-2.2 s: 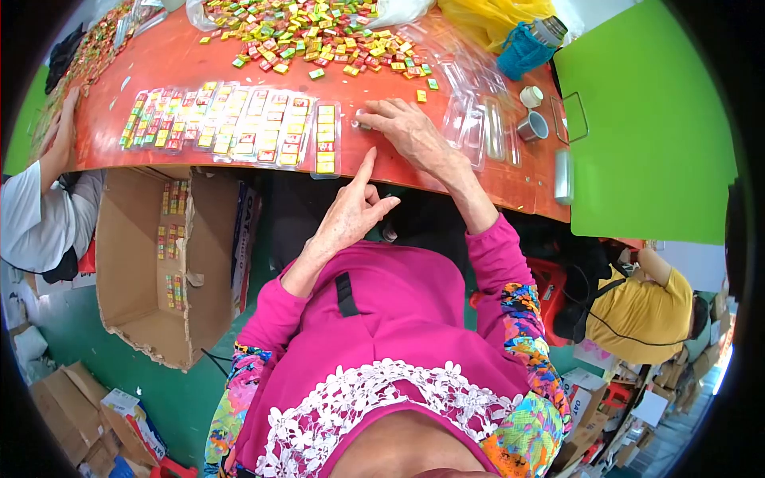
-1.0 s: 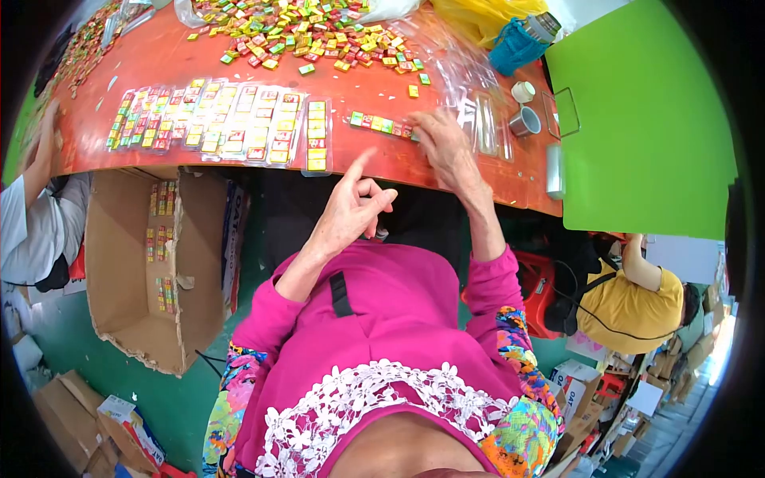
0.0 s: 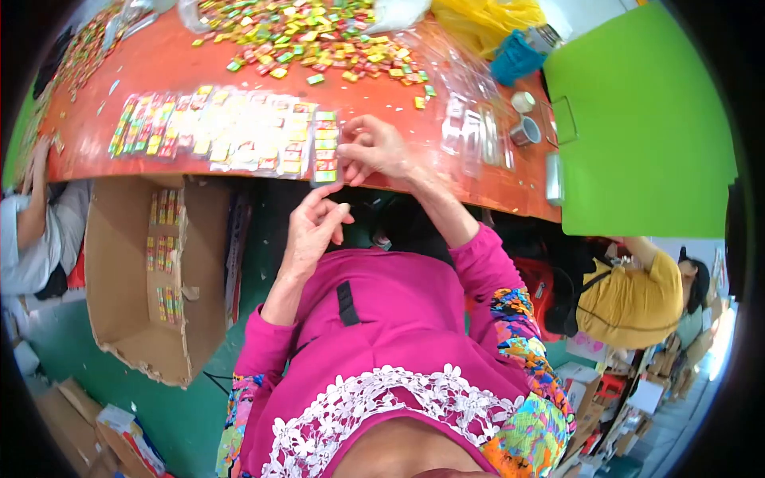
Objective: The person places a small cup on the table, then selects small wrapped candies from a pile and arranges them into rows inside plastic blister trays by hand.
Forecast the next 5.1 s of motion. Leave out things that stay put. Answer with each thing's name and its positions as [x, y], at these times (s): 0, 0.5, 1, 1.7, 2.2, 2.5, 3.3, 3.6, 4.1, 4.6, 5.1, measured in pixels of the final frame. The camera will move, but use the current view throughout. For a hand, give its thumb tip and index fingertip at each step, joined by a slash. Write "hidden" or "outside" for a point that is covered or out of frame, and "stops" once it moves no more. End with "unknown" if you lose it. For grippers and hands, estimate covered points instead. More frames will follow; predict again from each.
clear plastic blister tray: hidden [454, 122] [455, 121] [391, 144] [382, 120] stops
left hand: [345, 206]/[342, 186] [362, 217]/[365, 207] [451, 136]/[450, 115] [386, 135]/[391, 126] [333, 77]/[335, 67] [332, 86]/[335, 73] [343, 82]/[335, 66] [349, 88]/[351, 75] [359, 92]/[352, 74] [366, 101]/[367, 78] [353, 96]/[356, 77]
right hand: [339, 150]/[342, 140] [450, 150]/[460, 141] [466, 151]/[472, 145] [417, 97]/[413, 91] [418, 106]/[420, 99] [406, 86]/[408, 76] [374, 85]/[385, 81] [371, 76]/[375, 70] [376, 83]/[374, 76] [387, 83]/[385, 77] [364, 80]/[368, 67]

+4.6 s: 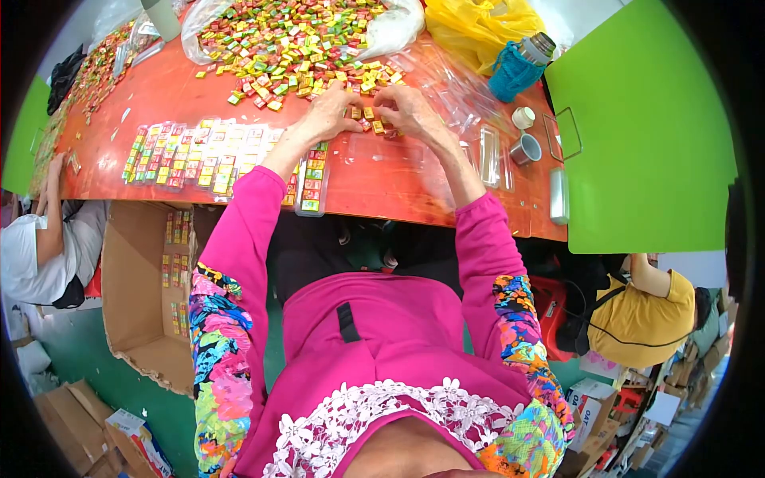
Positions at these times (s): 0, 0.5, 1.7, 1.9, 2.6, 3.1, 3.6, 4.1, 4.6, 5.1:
row of wrapped candies: [360, 114] [345, 114] [339, 113] [337, 115] [343, 114] [342, 114] [333, 113] [333, 114] [345, 113] [384, 140]
left hand: [359, 129]/[360, 106] [347, 125]/[349, 106] [341, 125]/[345, 105] [344, 125]/[345, 106] [345, 124]/[349, 104] [341, 127]/[348, 104] [336, 122]/[343, 105] [335, 122]/[342, 105] [340, 120]/[345, 104] [382, 144]/[384, 127]
right hand: [379, 111]/[377, 104] [356, 109]/[359, 95] [354, 118]/[352, 102] [361, 115]/[360, 101] [393, 109]/[395, 103] [392, 101]/[394, 94] [374, 107]/[376, 100] [360, 120]/[363, 106] [358, 117]/[358, 105] [401, 146]/[405, 132]

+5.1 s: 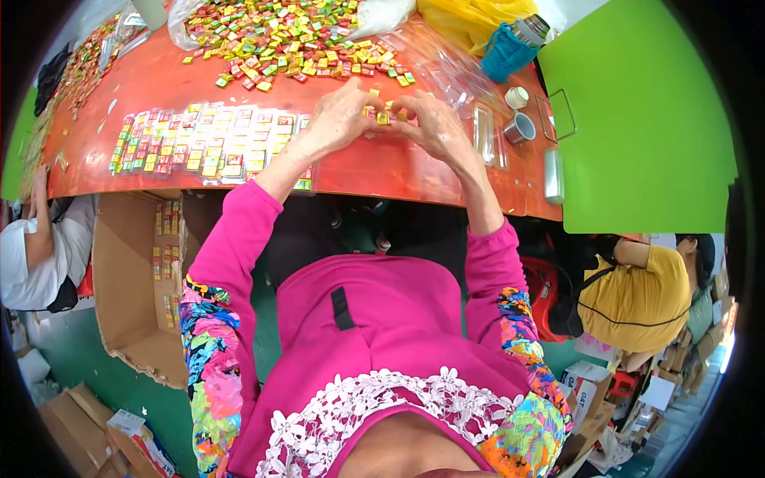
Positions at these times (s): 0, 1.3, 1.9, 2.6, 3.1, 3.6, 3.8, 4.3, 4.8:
clear plastic blister tray: [371, 127] [373, 127] [373, 127] [367, 134] [337, 156] stops
clear plastic blister tray: hidden hidden hidden [438, 122] [438, 122] [439, 120] [409, 149] [394, 145] [394, 145]
row of wrapped candies: [378, 116] [371, 127] [372, 127] [367, 132] [337, 155] stops
left hand: [375, 121]/[377, 104] [351, 134]/[361, 106] [352, 133]/[361, 108] [368, 222]/[372, 212] [331, 208]/[340, 206] [376, 225]/[380, 217] [358, 155]/[366, 138] [367, 102]/[379, 98] [366, 103]/[368, 93]
right hand: [395, 123]/[398, 110] [407, 113]/[409, 102] [404, 124]/[407, 115] [369, 151]/[377, 129] [368, 174]/[372, 157] [440, 128]/[434, 119] [428, 165]/[421, 152] [436, 106]/[432, 101] [387, 114]/[386, 103]

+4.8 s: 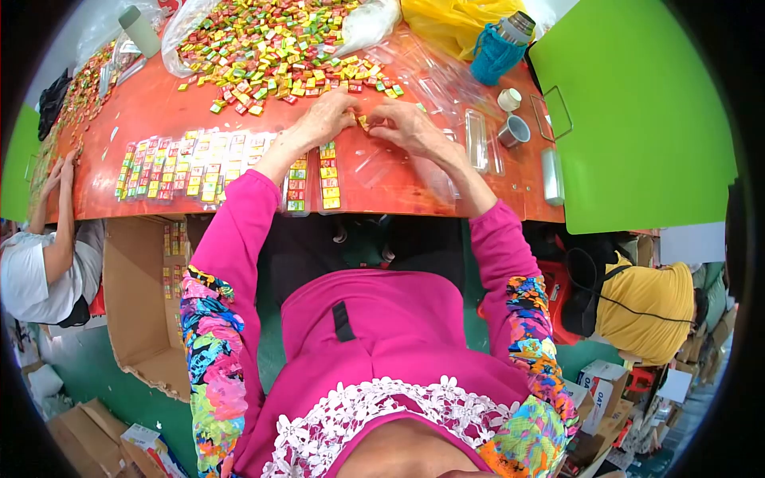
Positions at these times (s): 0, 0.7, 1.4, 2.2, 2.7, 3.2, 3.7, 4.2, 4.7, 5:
green wrapped candy: hidden hidden [383, 114] [375, 118] [369, 122] stops
left hand: [354, 120]/[356, 110] [366, 120]/[365, 108] [350, 116]/[357, 104] [342, 114]/[344, 106] [334, 118]/[336, 101] [339, 125]/[349, 115] [297, 102]/[300, 86] [281, 92]/[282, 77] [325, 83]/[327, 83] [323, 110]/[323, 106]
right hand: [375, 129]/[374, 119] [419, 104]/[412, 96] [387, 117]/[396, 114] [362, 105]/[364, 101] [367, 90]/[368, 90] [381, 102]/[383, 101] [346, 78]/[343, 69] [338, 77]/[331, 67] [338, 94]/[335, 84] [376, 89]/[374, 83]

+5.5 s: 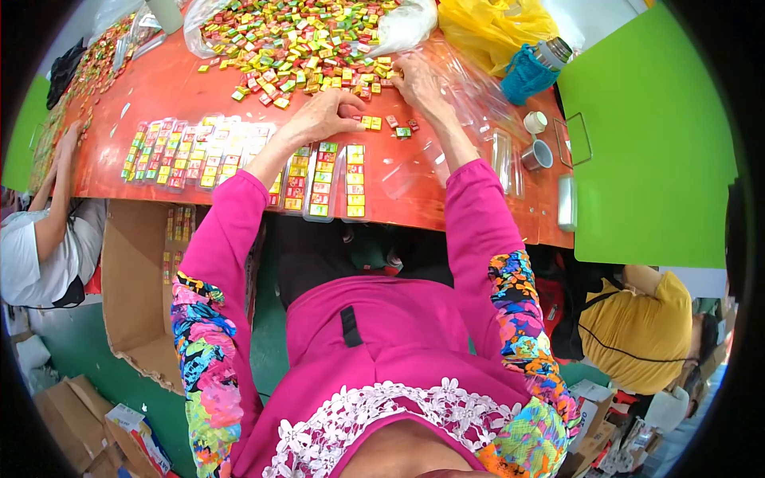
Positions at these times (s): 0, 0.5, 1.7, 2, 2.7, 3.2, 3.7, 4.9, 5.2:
row of wrapped candies: [368, 122] [366, 120] [359, 119] [355, 115] [363, 122] [371, 124] [374, 124] [403, 132] [429, 159]
green wrapped candy: [403, 131] [403, 131] [403, 131] [403, 131] [403, 131] [403, 131] [398, 124] [423, 131] [445, 154]
left hand: [359, 127]/[360, 109] [366, 131]/[365, 113] [354, 127]/[352, 110] [354, 126]/[350, 110] [364, 133]/[365, 113] [366, 130]/[363, 115] [366, 134]/[364, 114] [398, 141]/[389, 125] [425, 168]/[417, 153]
right hand: [394, 75]/[397, 66] [396, 91]/[395, 88] [363, 117]/[366, 112] [360, 114]/[363, 108] [398, 124]/[397, 116] [406, 126]/[407, 119] [399, 125]/[401, 118] [418, 138]/[417, 124] [440, 159]/[437, 146]

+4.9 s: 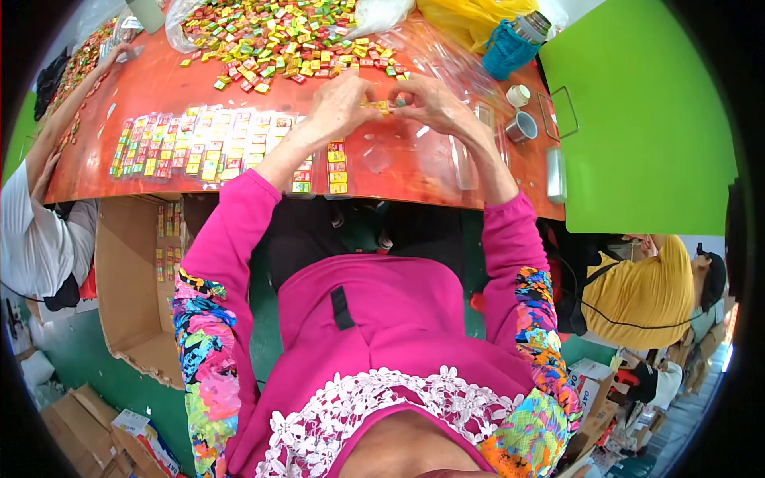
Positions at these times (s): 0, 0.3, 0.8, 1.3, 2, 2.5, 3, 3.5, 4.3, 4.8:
row of wrapped candies: [381, 106] [409, 132] [400, 137] [401, 139] [391, 139] [394, 139] [398, 138] [398, 138] [396, 136] [405, 136]
green wrapped candy: [400, 103] [423, 124] [412, 122] hidden hidden [421, 137] [424, 140] stops
left hand: [377, 116]/[367, 100] [406, 141]/[397, 126] [399, 156]/[398, 123] [380, 154]/[403, 126] [369, 155]/[381, 126] [356, 153]/[361, 134] [357, 147]/[365, 128] [355, 146]/[358, 118] [358, 143]/[377, 114] [382, 142]/[406, 134]
right hand: [396, 111]/[395, 98] [421, 132]/[417, 119] [416, 127]/[411, 118] [428, 146]/[427, 139] [404, 127]/[406, 117] [401, 101]/[403, 91] [408, 92]/[409, 81] [383, 112]/[385, 99] [422, 139]/[427, 133] [430, 137]/[432, 132]

